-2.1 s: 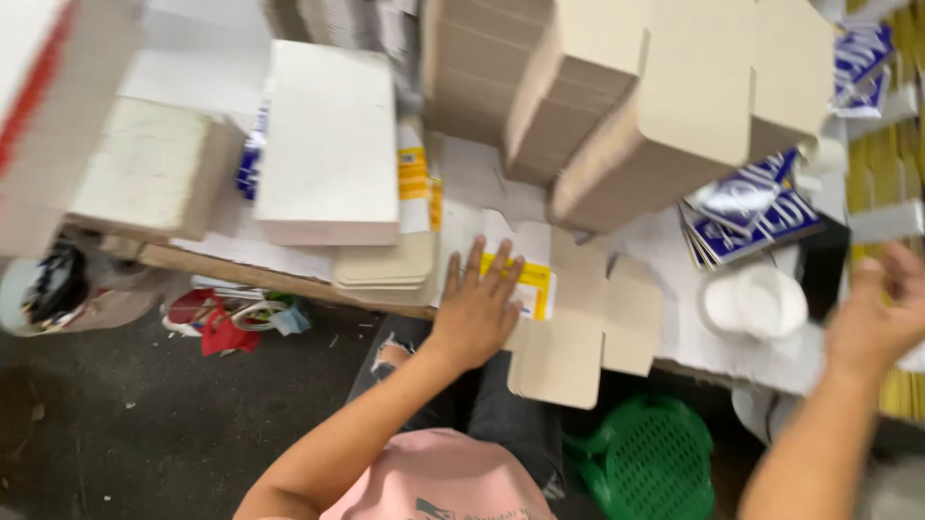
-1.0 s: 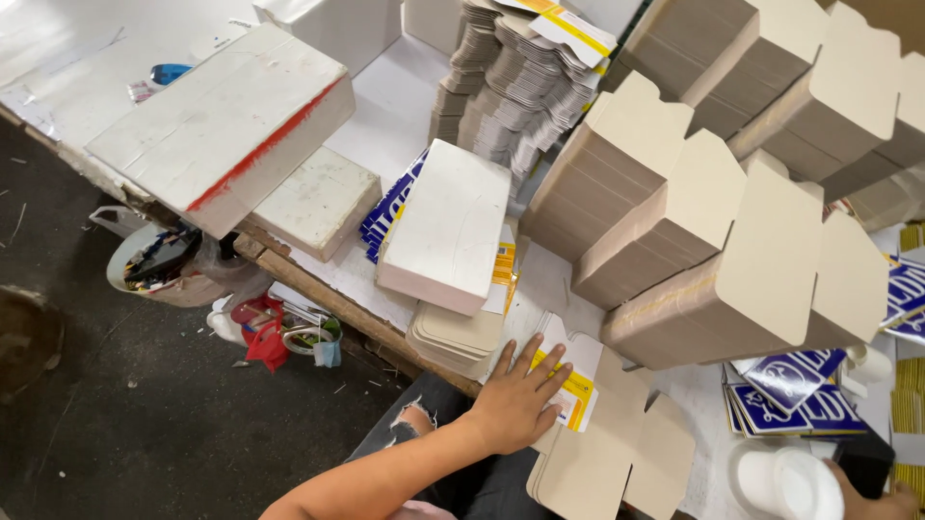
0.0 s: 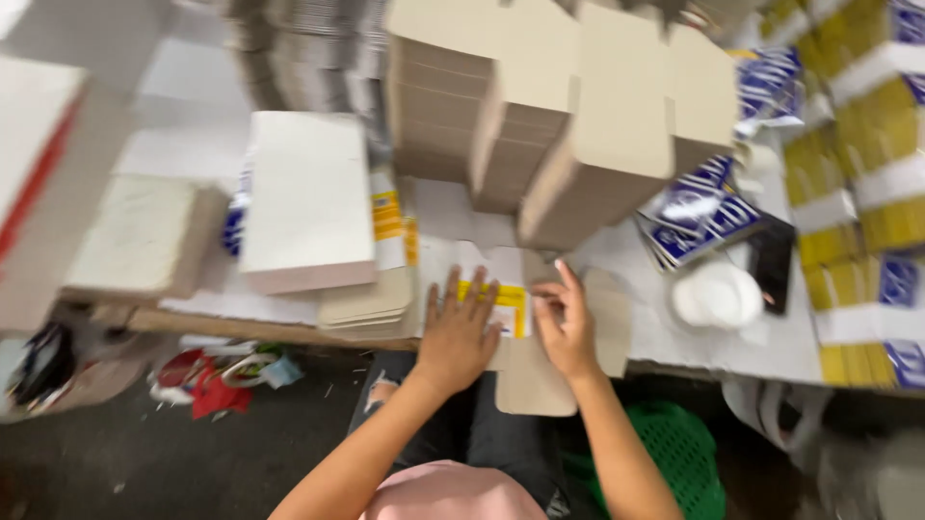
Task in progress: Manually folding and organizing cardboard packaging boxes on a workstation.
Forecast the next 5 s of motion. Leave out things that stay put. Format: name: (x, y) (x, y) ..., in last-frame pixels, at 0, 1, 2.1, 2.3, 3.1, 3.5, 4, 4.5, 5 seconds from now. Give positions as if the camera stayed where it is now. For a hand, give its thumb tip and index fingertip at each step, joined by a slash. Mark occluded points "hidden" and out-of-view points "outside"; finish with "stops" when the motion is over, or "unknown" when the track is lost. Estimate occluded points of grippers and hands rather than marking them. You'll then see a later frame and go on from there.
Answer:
left hand: (500, 332)/(496, 287) (487, 316)/(487, 274) outside outside (259, 337)/(278, 327) (234, 352)/(258, 338) outside (517, 381)/(528, 343) (502, 321)/(504, 276)

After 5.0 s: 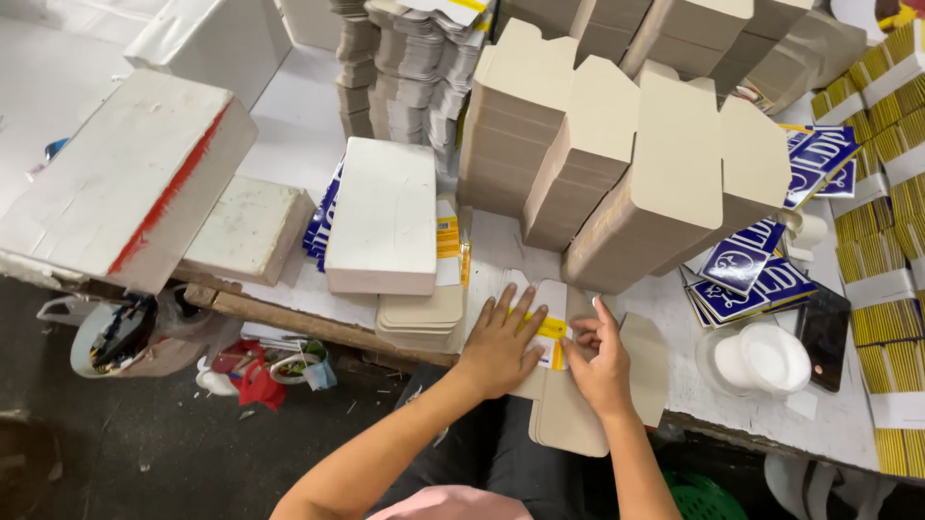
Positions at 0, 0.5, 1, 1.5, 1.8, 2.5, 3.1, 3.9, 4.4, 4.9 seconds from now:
cardboard box blank with yellow and white print: (567, 358) (569, 355) (573, 355) (573, 353) (570, 354) (566, 352) (568, 350) (566, 350) (566, 354) (549, 310)
cardboard box blank with yellow and white print: (637, 121) (637, 121) (637, 121) (637, 121) (637, 121) (637, 121) (637, 121) (637, 121) (633, 148) (554, 357)
left hand: (539, 349)/(542, 306) (549, 370)/(539, 301) (547, 364)/(538, 305) (546, 364)/(540, 304) (546, 363)/(546, 309) (549, 364)/(546, 308) (544, 360)/(544, 308) (563, 378)/(566, 327) (563, 386)/(566, 336) (561, 378)/(563, 333)
right hand: (564, 341)/(596, 297) (752, 363)/(798, 339) (717, 357)/(750, 344) (763, 370)/(763, 356) (617, 353)/(608, 336) (581, 341)/(569, 328) (629, 361)/(658, 326) (576, 360)/(603, 318) (675, 202)/(695, 138) (586, 445)/(580, 383)

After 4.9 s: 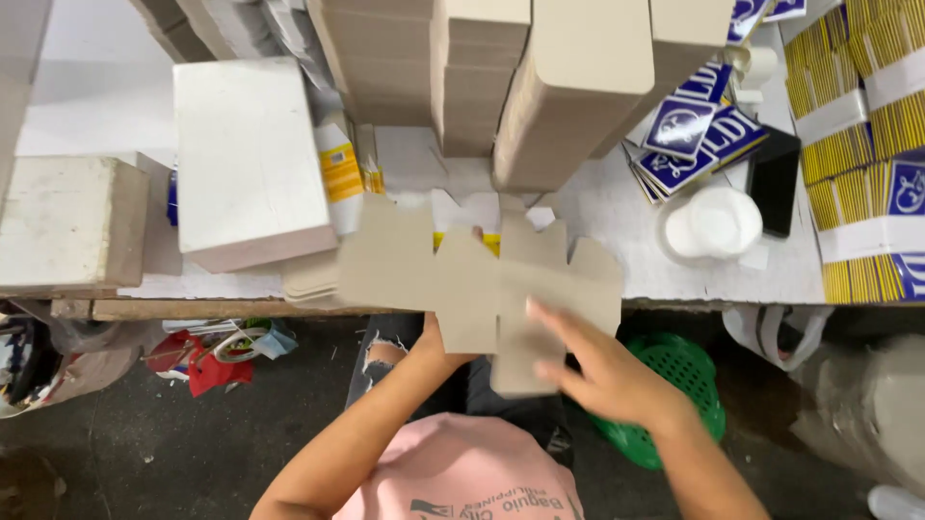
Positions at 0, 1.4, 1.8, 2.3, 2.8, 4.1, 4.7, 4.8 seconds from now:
cardboard box blank with yellow and white print: (499, 289) (514, 274) stops
cardboard box blank with yellow and white print: (546, 14) (546, 14) (546, 14) (546, 14) (546, 14) (546, 14) (547, 35) (537, 38)
left hand: (514, 304)/(509, 254) (490, 293)/(477, 235) (488, 293)/(476, 234) (490, 295)/(475, 235) (490, 292)/(473, 232) (512, 303)/(499, 244) (523, 313)/(515, 254) (522, 312)/(513, 254)
right hand: (547, 373)/(533, 308) (536, 275)/(515, 260) (596, 285)/(605, 249) (535, 290)/(553, 243) (523, 282)/(522, 246) (529, 286)/(545, 237) (597, 91)/(608, 36) (617, 57)/(612, 39)

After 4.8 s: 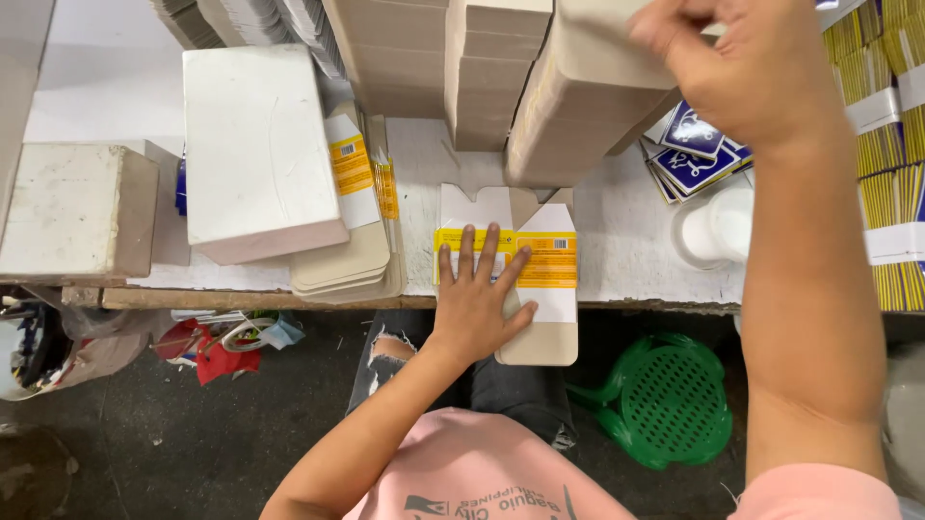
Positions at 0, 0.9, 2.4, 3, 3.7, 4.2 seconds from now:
cardboard box blank with yellow and white print: (526, 272) (506, 349) hidden hidden hidden hidden
cardboard box blank with yellow and white print: (567, 17) (514, 268) (529, 269) (522, 271) (527, 273) (504, 217)
cardboard box blank with yellow and white print: hidden (597, 44) (597, 44) (597, 44) (577, 16) (512, 282)
left hand: (531, 306)/(524, 246) (443, 257)/(450, 224) (508, 291)/(490, 225) (513, 287)/(492, 228) (532, 305)/(528, 248) (527, 296)/(524, 248)
right hand: (646, 42)/(641, 23) (538, 277)/(556, 226) (654, 284)/(661, 226) (545, 289)/(561, 241) (626, 66)/(640, 5) (573, 360)/(573, 298)

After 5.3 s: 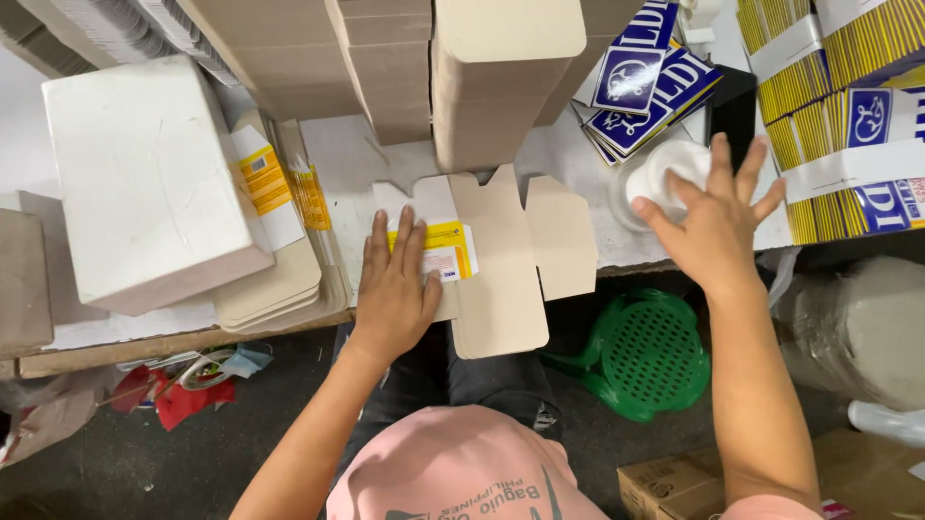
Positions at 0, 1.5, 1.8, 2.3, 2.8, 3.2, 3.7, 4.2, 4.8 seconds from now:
cardboard box blank with yellow and white print: (481, 260) (487, 264) (489, 262) (487, 263) (482, 263) (485, 261) (487, 260) (488, 339) hidden
cardboard box blank with yellow and white print: (491, 14) (491, 14) (491, 14) (491, 14) (491, 14) (491, 14) (465, 2) (448, 218) (457, 264)
left hand: (433, 277)/(417, 225) (457, 289)/(435, 230) (459, 290)/(436, 231) (456, 286)/(434, 229) (455, 288)/(433, 229) (480, 294)/(464, 236) (490, 300)/(475, 243) (479, 295)/(470, 249) (405, 275)/(407, 242)
right hand: (636, 208)/(665, 186) (493, 249)/(477, 235) (495, 244)/(478, 235) (558, 275)/(536, 246) (506, 273)/(512, 221) (494, 275)/(504, 225) (517, 68)/outside (554, 357)/(530, 346) (490, 283)/(502, 226)

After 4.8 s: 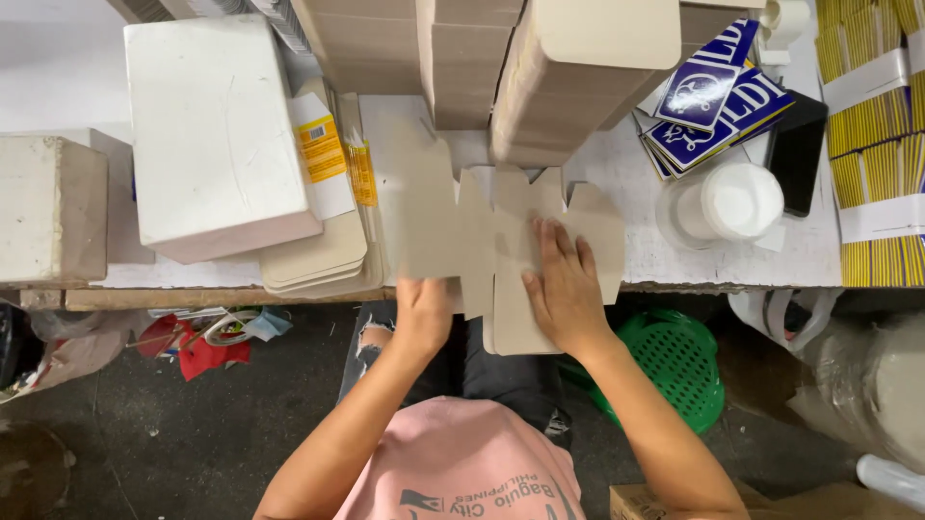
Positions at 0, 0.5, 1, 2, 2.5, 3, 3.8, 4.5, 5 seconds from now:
cardboard box blank with yellow and white print: (496, 253) (515, 258) (516, 258) (514, 260) (517, 260) (520, 314) hidden hidden hidden
cardboard box blank with yellow and white print: (578, 17) (578, 17) (578, 17) (578, 17) outside (518, 165) (511, 259) (523, 254) (520, 254)
left hand: (449, 256)/(454, 223) (491, 286)/(473, 212) (493, 280)/(476, 213) (525, 301)/(517, 237) (521, 300)/(512, 237) (520, 296)/(507, 241) (478, 265)/(467, 206) (470, 262)/(463, 211) (488, 280)/(461, 211)
right hand: (527, 276)/(550, 221) (537, 255)/(516, 228) (554, 303)/(526, 280) (541, 269)/(561, 208) (608, 65)/outside (616, 318)/(595, 306) (534, 288)/(572, 224) (684, 226)/(715, 208) (699, 233)/(725, 210)

